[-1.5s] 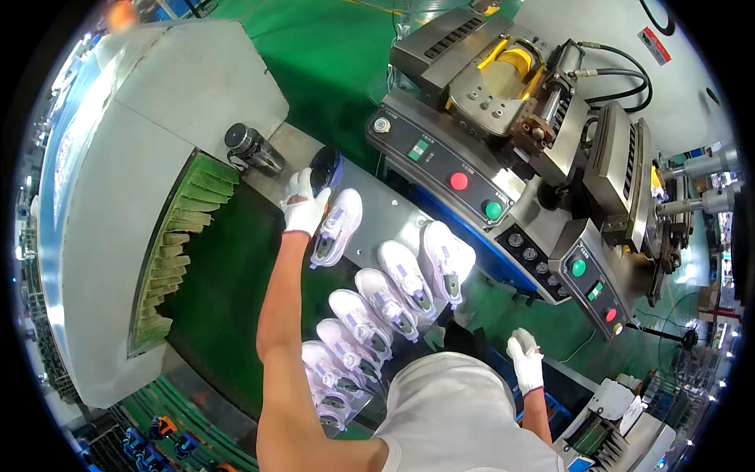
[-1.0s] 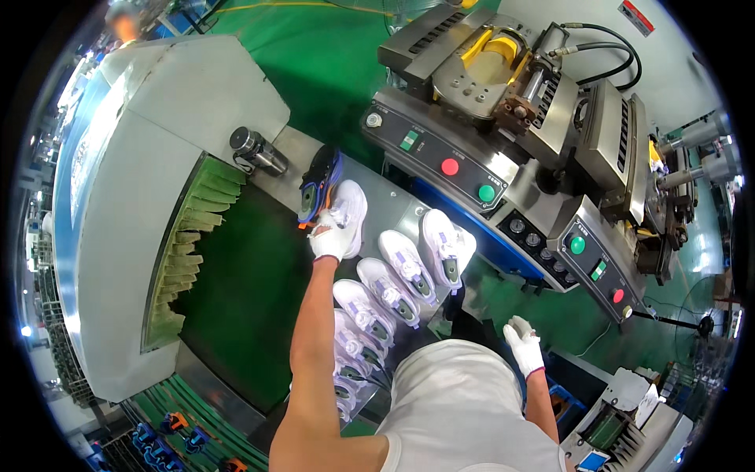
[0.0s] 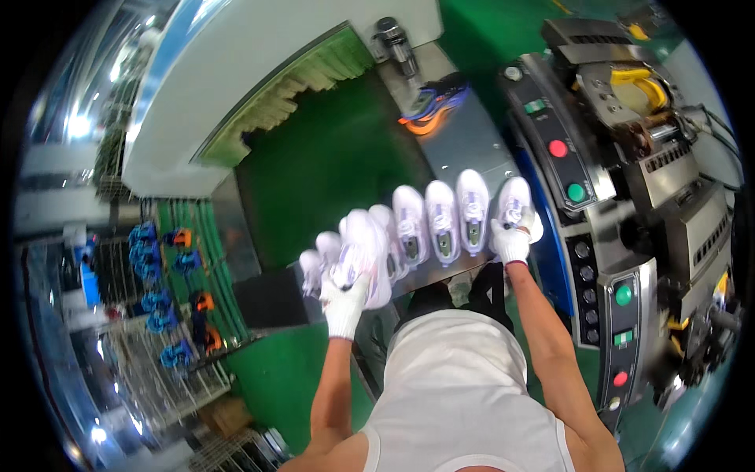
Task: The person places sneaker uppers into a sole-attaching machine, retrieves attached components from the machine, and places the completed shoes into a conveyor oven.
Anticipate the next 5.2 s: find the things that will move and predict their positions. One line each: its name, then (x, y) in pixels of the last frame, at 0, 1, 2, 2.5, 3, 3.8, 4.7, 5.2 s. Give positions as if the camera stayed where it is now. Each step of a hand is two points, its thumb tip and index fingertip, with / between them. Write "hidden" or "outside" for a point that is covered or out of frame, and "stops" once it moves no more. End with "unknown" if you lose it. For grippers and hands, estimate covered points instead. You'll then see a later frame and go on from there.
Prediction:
lavender sneaker: (361, 257) (306, 281) (301, 288) stops
lavender sneaker: (513, 210) (541, 205) (503, 212) stops
green fabric strip curtain: (283, 92) (283, 92) (283, 92) (283, 92) (283, 92) (283, 92) (238, 103) (236, 98)
left hand: (362, 276)/(332, 268) (325, 292)/(305, 289) (317, 297)/(291, 295) (329, 291)/(304, 276) (335, 293)/(313, 275) (246, 152)/(241, 147) (256, 118)/(262, 106) (258, 111)/(265, 100)
right hand: (494, 223)/(519, 211) (531, 228)/(547, 221) (495, 232)/(523, 211) (353, 276)/(349, 240) (354, 268)/(349, 237) (357, 153)/(355, 136) (353, 161)/(352, 143) (350, 161)/(346, 144)

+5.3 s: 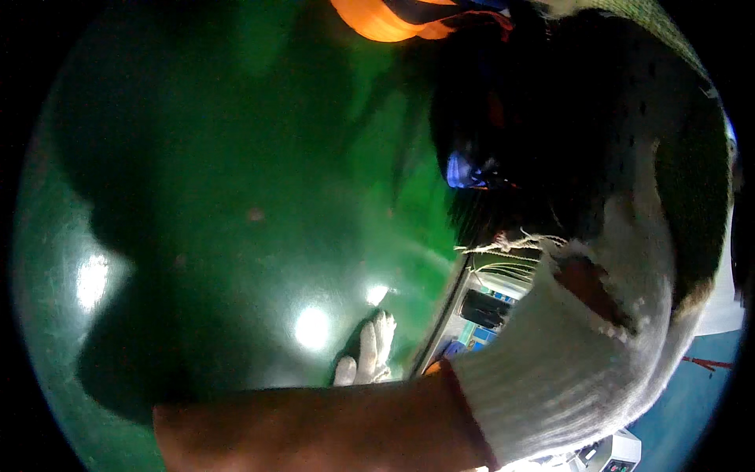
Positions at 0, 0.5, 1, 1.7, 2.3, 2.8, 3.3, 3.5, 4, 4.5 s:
green fabric strip curtain: (692, 189) (490, 157) stops
left hand: (618, 305)/(583, 203) (379, 374)/(324, 280) unknown
right hand: (340, 373)/(356, 335) (350, 318)/(369, 290) (319, 417)/(323, 368) outside outside unknown

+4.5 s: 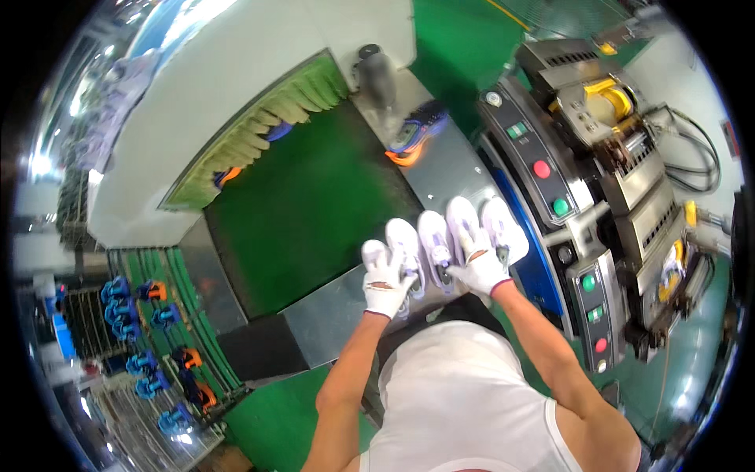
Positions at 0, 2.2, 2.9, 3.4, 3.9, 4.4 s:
lavender sneaker: (380, 269) hidden hidden hidden (160, 30) (160, 30)
lavender sneaker: (406, 256) hidden hidden hidden (185, 8) (185, 8)
lavender sneaker: (436, 249) hidden hidden hidden outside outside
lavender sneaker: (465, 231) hidden hidden hidden outside outside
lavender sneaker: (501, 229) (501, 229) (501, 229) (488, 234) (480, 234) (315, 241)
lavender sneaker: hidden hidden (680, 272) (661, 267) (678, 285) (465, 203)

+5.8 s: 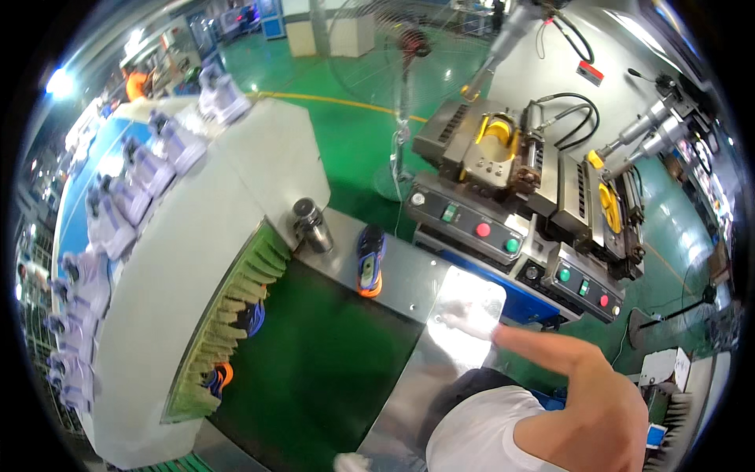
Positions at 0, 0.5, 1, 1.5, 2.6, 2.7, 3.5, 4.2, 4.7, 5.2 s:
yellow curved heel pad: (606, 196) (606, 196) (591, 202) (601, 213) (582, 201) (577, 201) (507, 330) (466, 334) hidden hidden
yellow curved heel pad: (500, 131) (500, 131) (500, 131) (500, 131) (507, 155) (504, 168) (468, 323) (461, 332) hidden hidden
left hand: (345, 460)/(351, 459) (415, 360)/(406, 354) (461, 333)/(449, 327) (497, 178)/(489, 167) (496, 168)/(488, 161) (494, 184)/(485, 176) (455, 335)/(442, 322) (447, 350)/(443, 321) (462, 342)/(469, 329) (450, 344)/(444, 325)
right hand: (447, 319)/(445, 311) (585, 251)/(583, 247) (581, 200)/(584, 206) (602, 204)/(599, 203) (592, 216)/(587, 213) (587, 217)/(582, 215) (518, 343)/(513, 341) (476, 352)/(472, 338) (466, 351)/(459, 342) (623, 138)/(603, 119)

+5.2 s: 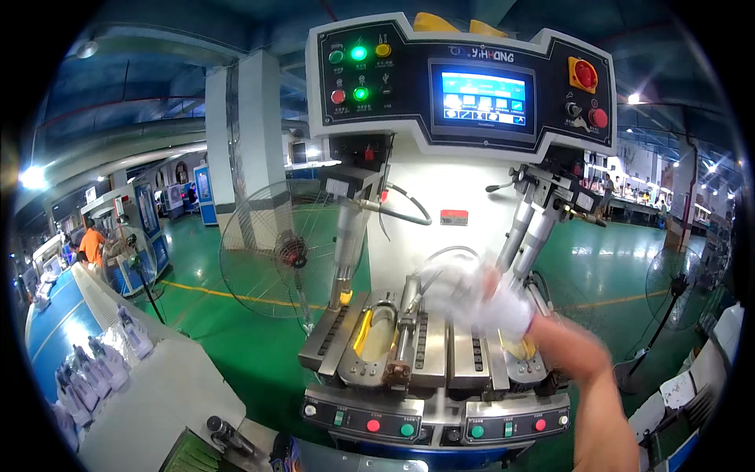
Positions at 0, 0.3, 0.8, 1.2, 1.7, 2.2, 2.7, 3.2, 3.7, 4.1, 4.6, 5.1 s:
yellow curved heel pad: (487, 29) (486, 28) (530, 170) (537, 274) (530, 354) (519, 340) (508, 326) stops
yellow curved heel pad: (436, 24) (436, 24) (431, 20) (509, 198) (530, 354) (525, 346) (520, 339) (375, 327) (389, 323) (397, 320) (395, 321) (382, 323)
right hand: (414, 337)/(401, 319) (482, 13)/outside (436, 15)/(443, 12) (493, 31)/(493, 26) (534, 352)/(532, 355) (508, 335)/(510, 336) (521, 335)/(522, 330) (374, 322)/(374, 319) (383, 327)/(386, 327) (384, 330)/(387, 330) (378, 337)/(382, 336) (418, 373)/(410, 353)

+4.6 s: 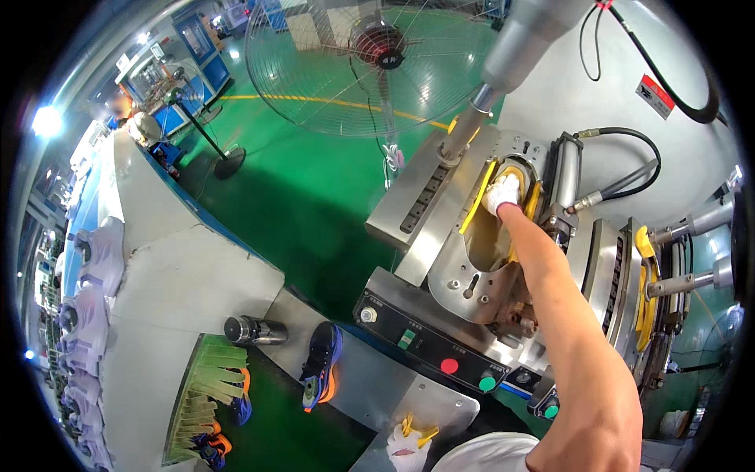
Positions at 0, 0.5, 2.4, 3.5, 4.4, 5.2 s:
yellow curved heel pad: (418, 431) (418, 419) (417, 469) outside hidden hidden
yellow curved heel pad: (418, 431) (418, 419) (412, 470) outside hidden hidden
yellow curved heel pad: (513, 177) (515, 198) stops
left hand: (429, 439)/(413, 427) (427, 434)/(418, 426) outside outside (457, 436)/(443, 421) outside/(372, 464)
right hand: (485, 193)/(490, 191) (556, 357)/(560, 312) (614, 316)/(613, 296) unknown

